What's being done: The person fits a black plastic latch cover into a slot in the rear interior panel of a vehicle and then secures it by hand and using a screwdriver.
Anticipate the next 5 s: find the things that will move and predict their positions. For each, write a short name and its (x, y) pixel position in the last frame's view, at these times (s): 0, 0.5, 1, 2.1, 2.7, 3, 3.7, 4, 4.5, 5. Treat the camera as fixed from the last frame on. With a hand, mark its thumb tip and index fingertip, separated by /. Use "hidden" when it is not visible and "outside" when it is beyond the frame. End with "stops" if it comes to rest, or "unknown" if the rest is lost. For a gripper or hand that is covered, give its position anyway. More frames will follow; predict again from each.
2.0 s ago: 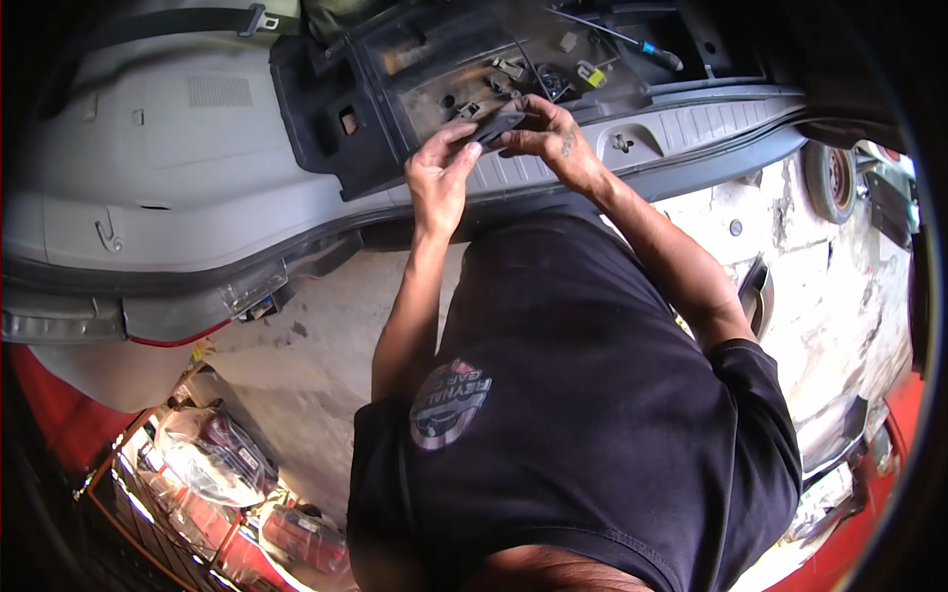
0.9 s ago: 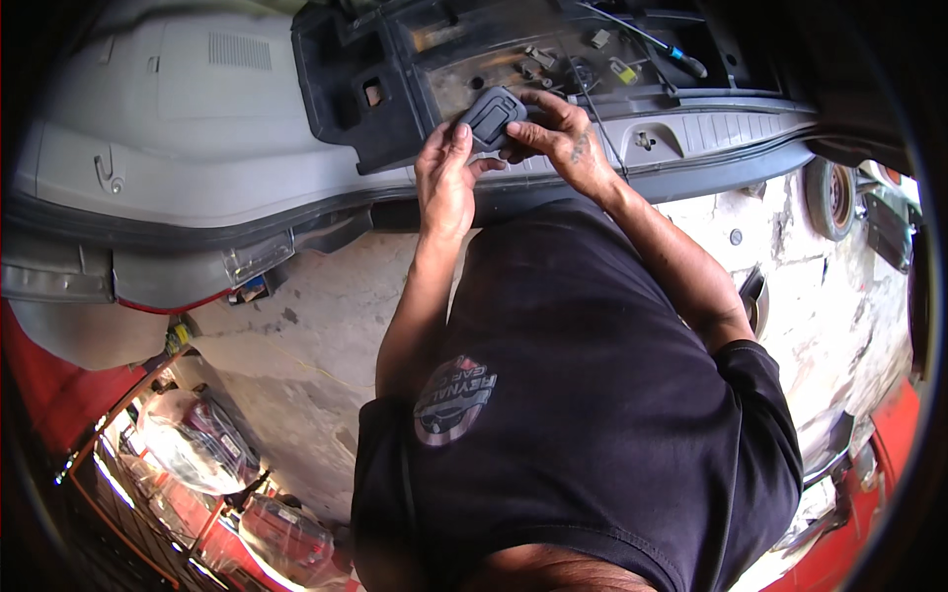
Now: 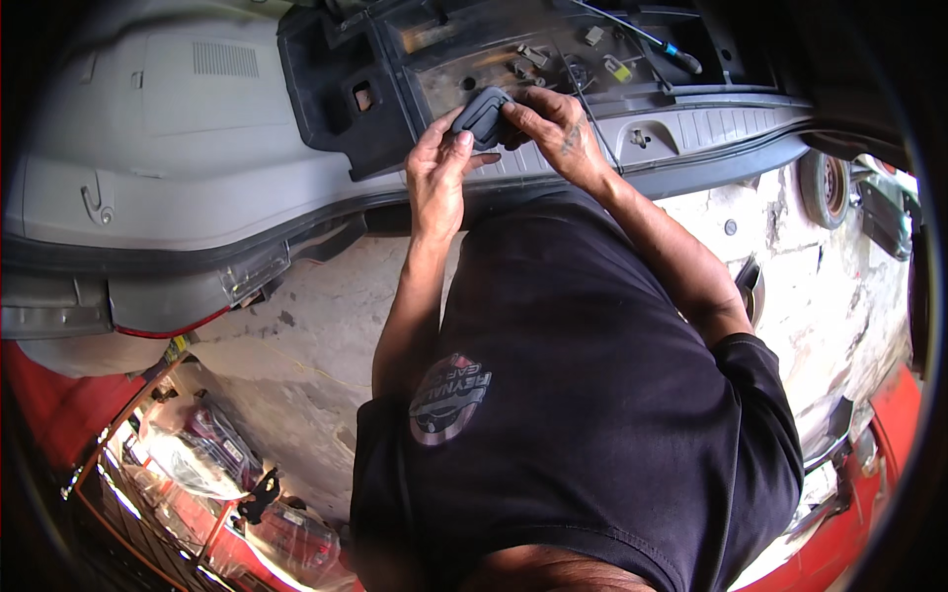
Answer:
black plastic latch cover: (483, 117) (476, 119) (464, 117) (440, 134) (426, 178) (453, 192) (482, 232) (477, 227) (481, 209) (494, 225)
left hand: (466, 131)/(469, 109) (454, 110)/(459, 103) (436, 109)/(457, 98) (451, 149)/(433, 127) (438, 194)/(420, 175) (444, 213)/(440, 196) (481, 261)/(450, 227) (485, 229)/(449, 210) (483, 210)/(461, 193) (502, 226)/(470, 200)
right hand: (507, 105)/(507, 115) (501, 120)/(493, 99) (490, 152)/(477, 140) (445, 132)/(445, 121) (437, 182)/(436, 178) (463, 197)/(459, 195) (506, 222)/(492, 206) (507, 228)/(497, 206) (511, 218)/(501, 197) (524, 246)/(509, 213)

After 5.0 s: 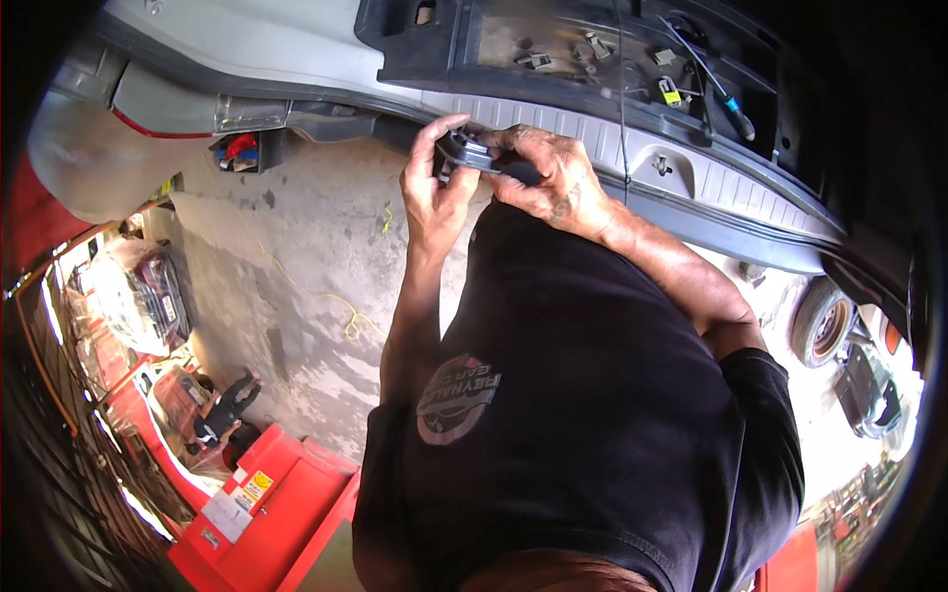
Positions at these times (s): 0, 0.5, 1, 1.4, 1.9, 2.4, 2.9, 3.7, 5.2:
black plastic latch cover: (471, 149) (495, 102) (495, 96) (484, 95) (471, 100) (454, 107) (440, 119) (399, 99) (424, 103)
blue-handled screwdriver: (721, 92) (721, 92) (721, 92) (721, 92) (721, 92) (721, 92) (705, 65) (559, 87) (718, 55)
left hand: (478, 154)/(460, 117) (507, 138)/(455, 89) (498, 125)/(453, 80) (469, 116)/(443, 78) (440, 112)/(438, 74) (394, 107)/(439, 76) (395, 111)/(438, 90) (347, 95)/(387, 71) (380, 101)/(418, 80)
right hand: (492, 183)/(491, 145) (524, 110)/(517, 91) (527, 103)/(515, 78) (530, 101)/(519, 92) (516, 116)/(508, 104) (557, 104)/(558, 98) (712, 80)/(713, 74) (576, 95)/(503, 78) (717, 59)/(714, 55)

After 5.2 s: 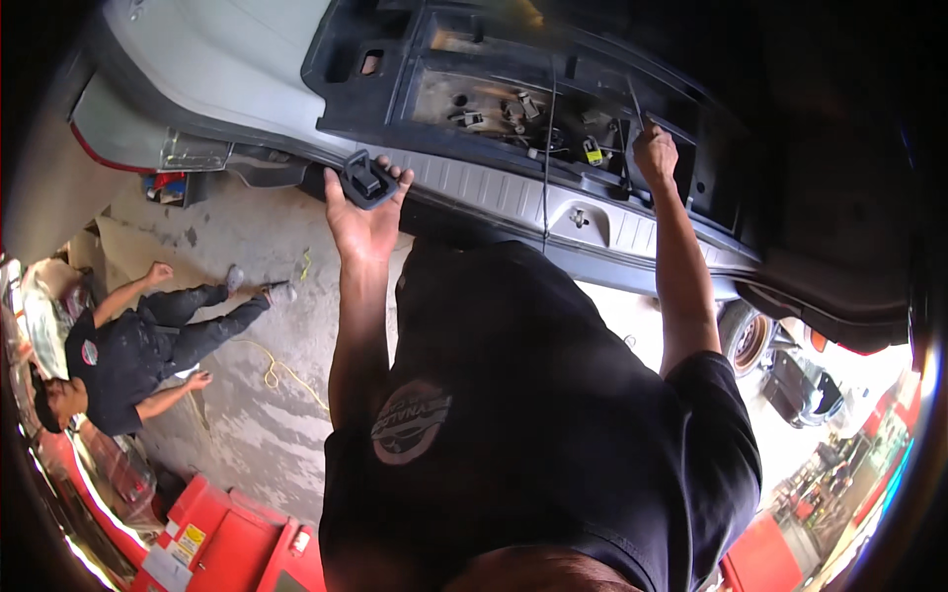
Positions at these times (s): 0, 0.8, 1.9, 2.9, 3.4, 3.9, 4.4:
black plastic latch cover: (366, 179) (409, 194) (429, 217) (443, 217) (457, 235) (544, 186) (502, 213)
blue-handled screwdriver: (644, 126) hidden (635, 164) stops
left hand: (324, 172)/(363, 155) (361, 185)/(397, 162) (428, 213)/(430, 190) (439, 221)/(435, 195) (456, 247)/(453, 220) (462, 300)/(477, 288) (470, 241)/(462, 199)
right hand: (643, 130)/(641, 126) (482, 190)/(480, 168) (427, 204)/(433, 188) (463, 216)/(458, 208) (471, 241)/(469, 232) (542, 192)/(542, 189) (510, 219)/(509, 199)

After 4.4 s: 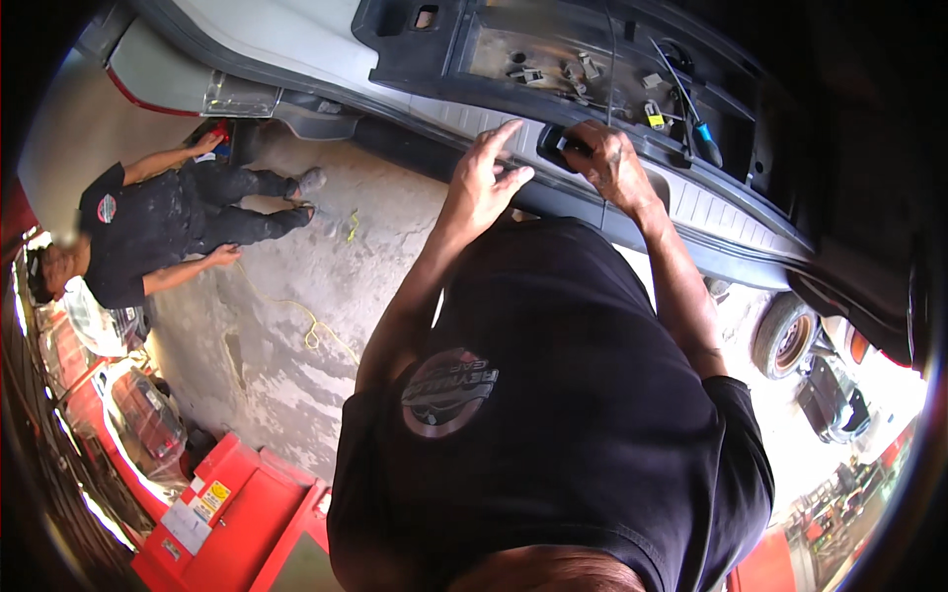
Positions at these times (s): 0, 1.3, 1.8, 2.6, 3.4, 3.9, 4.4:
black plastic latch cover: (561, 147) (540, 166) (536, 167) (530, 162) (502, 137) (489, 120) (498, 134)
left hand: (528, 171)/(519, 127) (531, 180)/(536, 153) (530, 185)/(532, 153) (523, 179)/(522, 151) (501, 149)/(494, 117) (494, 135)/(479, 112) (504, 157)/(488, 142)
right hand: (570, 153)/(567, 133) (550, 165)/(553, 154) (547, 166)/(541, 153) (542, 164)/(527, 145) (516, 141)/(501, 119) (507, 127)/(504, 114) (515, 148)/(506, 131)

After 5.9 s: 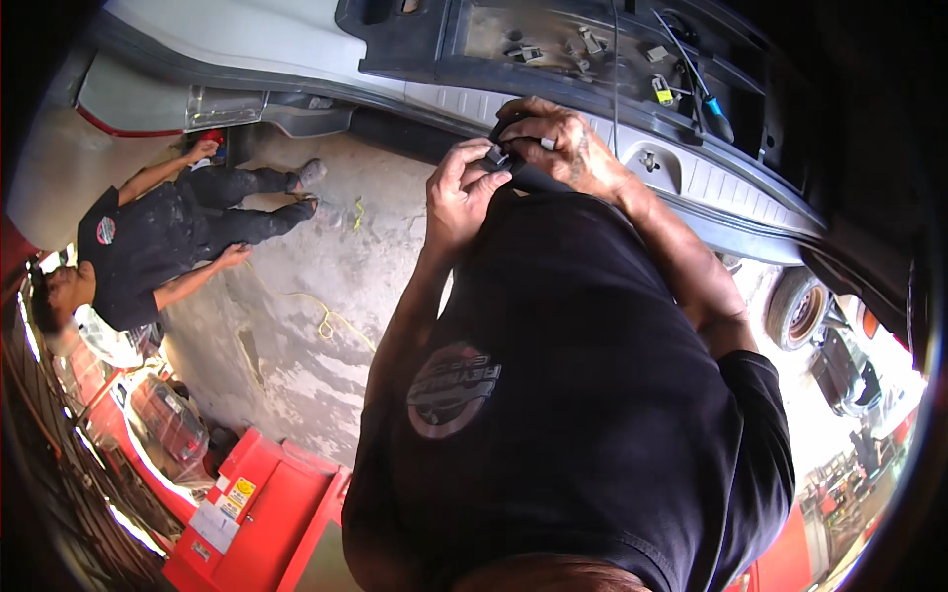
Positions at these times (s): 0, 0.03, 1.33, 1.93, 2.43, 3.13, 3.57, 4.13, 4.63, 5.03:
black plastic latch cover: (505, 145) (502, 143) (489, 115) (491, 115) (488, 104) (482, 109) (477, 105) (432, 76) (404, 7) (414, 8)
small metal bolt: (547, 144) (545, 140) (489, 115) (488, 112) hidden hidden hidden (431, 71) hidden hidden
left hand: (505, 171)/(489, 151) (505, 170)/(487, 149) (493, 148)/(467, 125) (502, 145)/(476, 128) (501, 137)/(475, 114) (497, 137)/(471, 114) (488, 137)/(463, 115) (439, 94)/(416, 79) (409, 13)/(396, 11) (418, 18)/(401, 15)
right hand: (522, 160)/(507, 146) (522, 153)/(507, 140) (511, 118)/(507, 105) (503, 124)/(502, 99) (508, 125)/(480, 95) (504, 122)/(476, 93) (493, 114)/(479, 90) (537, 84)/(533, 85) (528, 67)/(526, 74) (530, 64)/(525, 68)

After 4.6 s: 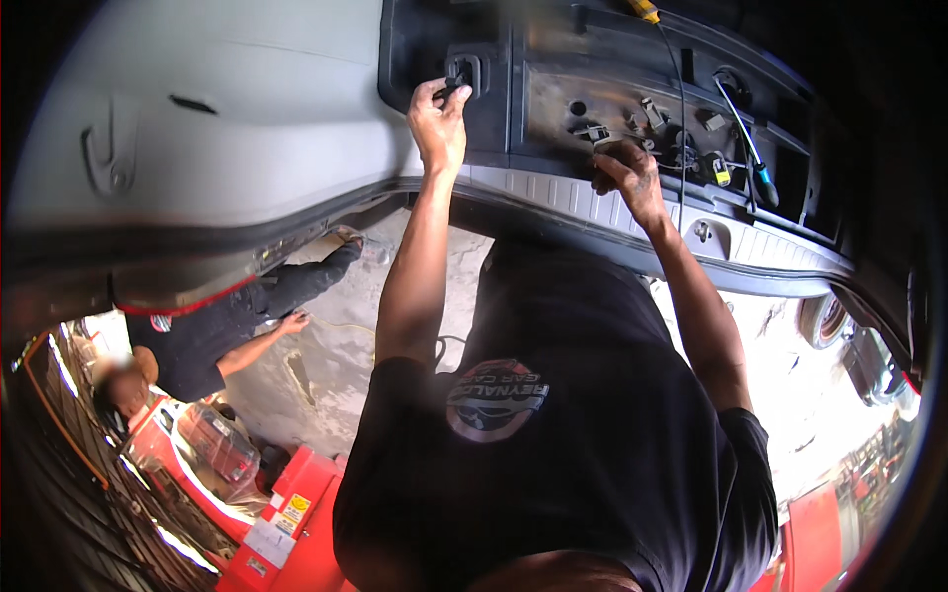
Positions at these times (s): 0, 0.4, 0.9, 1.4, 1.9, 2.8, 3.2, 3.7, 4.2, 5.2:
left hand: (468, 88)/(451, 83) (478, 92)/(456, 86) (478, 94)/(459, 87) (480, 94)/(465, 75) (472, 87)/(460, 65) (472, 90)/(464, 62) (464, 73)/(463, 67) (475, 104)/(466, 76) (482, 103)/(465, 89) (479, 97)/(469, 86)
right hand: (601, 158)/(596, 160) (604, 156)/(597, 156) (486, 69)/(477, 54) (487, 70)/(480, 60) (509, 78)/(505, 59) (494, 117)/(485, 83) (493, 123)/(488, 91) (499, 132)/(486, 99) (498, 128)/(487, 95) (485, 116)/(480, 91)

